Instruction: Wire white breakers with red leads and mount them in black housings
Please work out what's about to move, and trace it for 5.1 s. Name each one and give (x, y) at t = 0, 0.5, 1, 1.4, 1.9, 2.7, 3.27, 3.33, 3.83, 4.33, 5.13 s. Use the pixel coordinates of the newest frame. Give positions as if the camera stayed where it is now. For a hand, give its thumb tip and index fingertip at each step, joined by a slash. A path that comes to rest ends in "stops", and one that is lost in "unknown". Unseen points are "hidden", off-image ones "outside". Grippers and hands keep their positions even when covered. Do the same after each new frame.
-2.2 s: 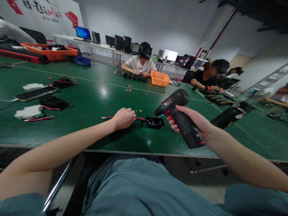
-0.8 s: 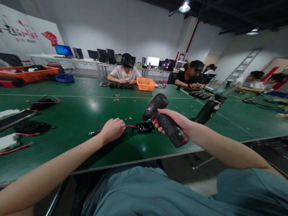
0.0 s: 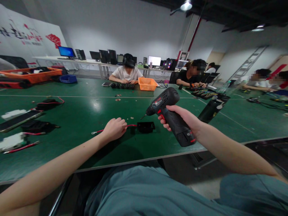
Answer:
black and red cordless drill: (171, 113) (171, 116) (164, 116) (167, 117) (169, 118) stops
left hand: (126, 126)/(124, 128) (126, 128)/(124, 127) (126, 128)/(125, 128) (127, 127)/(125, 127) (127, 127)/(125, 127) (128, 127)/(128, 125) (131, 135)/(130, 134) (132, 139)/(129, 139) (129, 136)/(123, 138) unknown
right hand: (165, 107)/(161, 115) (164, 112)/(166, 116) (160, 119)/(166, 118) (162, 120)/(166, 120) (148, 129)/(145, 119) (148, 133)/(143, 121) (150, 126)/(146, 119) (149, 126)/(146, 119) (150, 129)/(146, 120) (152, 119)/(148, 119) (152, 120)/(148, 120)

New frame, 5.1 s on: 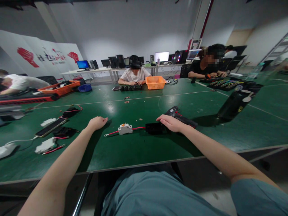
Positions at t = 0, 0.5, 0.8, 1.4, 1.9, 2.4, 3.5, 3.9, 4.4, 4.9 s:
black plastic housing: (153, 128) (153, 128) (153, 128) (153, 128) (153, 128) (153, 128) (153, 123) (154, 123) (135, 112) (106, 108)
white breaker with red leads: (126, 129) (126, 129) (126, 129) (126, 129) (126, 129) hidden (123, 127) (123, 126) (110, 123) (86, 123)
left hand: (109, 118)/(105, 124) (108, 118)/(105, 124) (108, 119)/(105, 124) (108, 118)/(105, 123) (115, 116)/(111, 121) (141, 131)/(146, 127) (140, 127)/(145, 124) (143, 128)/(145, 123) (130, 119)/(128, 116) (106, 113)/(101, 114)
right hand: (160, 120)/(156, 121) (160, 121)/(156, 122) (160, 121)/(156, 122) (161, 120)/(156, 121) (161, 120)/(156, 121) (160, 121)/(156, 121) (160, 121)/(156, 116) stops

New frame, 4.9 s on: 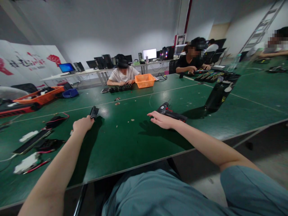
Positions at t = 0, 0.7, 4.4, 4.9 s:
black plastic housing: (94, 112) (80, 116) stops
white breaker with red leads: (72, 132) hidden (69, 137) hidden
short red lead wire: (37, 166) (37, 166) (37, 166) (92, 139)
left hand: (95, 118)/(90, 120) (83, 121)/(77, 123) (86, 125)/(82, 123) unknown

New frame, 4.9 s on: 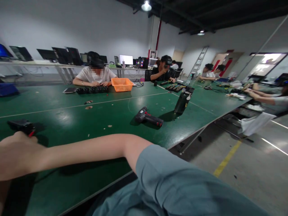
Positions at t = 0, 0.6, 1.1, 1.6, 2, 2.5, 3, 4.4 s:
white breaker with red leads: hidden hidden hidden hidden (20, 150) (19, 155) (31, 153) (27, 146)
short red lead wire: (50, 156) (109, 125) (107, 132) (114, 129) (112, 132) (109, 134) stops

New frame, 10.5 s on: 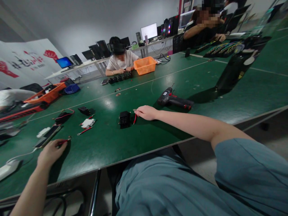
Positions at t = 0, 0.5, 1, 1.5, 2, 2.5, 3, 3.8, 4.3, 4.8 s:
black plastic housing: (85, 111) (85, 111) (85, 111) (85, 111) (85, 111) (85, 111) (86, 111) (79, 125) (74, 129) (75, 129)
white circuit breaker: (69, 145) (95, 134) (118, 124) (111, 121) (117, 108) (131, 105) stops
short red lead wire: (63, 142) (111, 131) (125, 122) stops
left hand: (68, 142)/(66, 142) (113, 134)/(114, 132) (118, 126)/(122, 118) (114, 123)/(110, 116) (119, 109)/(115, 107) (114, 107)/(111, 104) (96, 114)/(92, 109) (84, 131)/(84, 126) (78, 136)/(79, 131) (81, 138)/(82, 133)

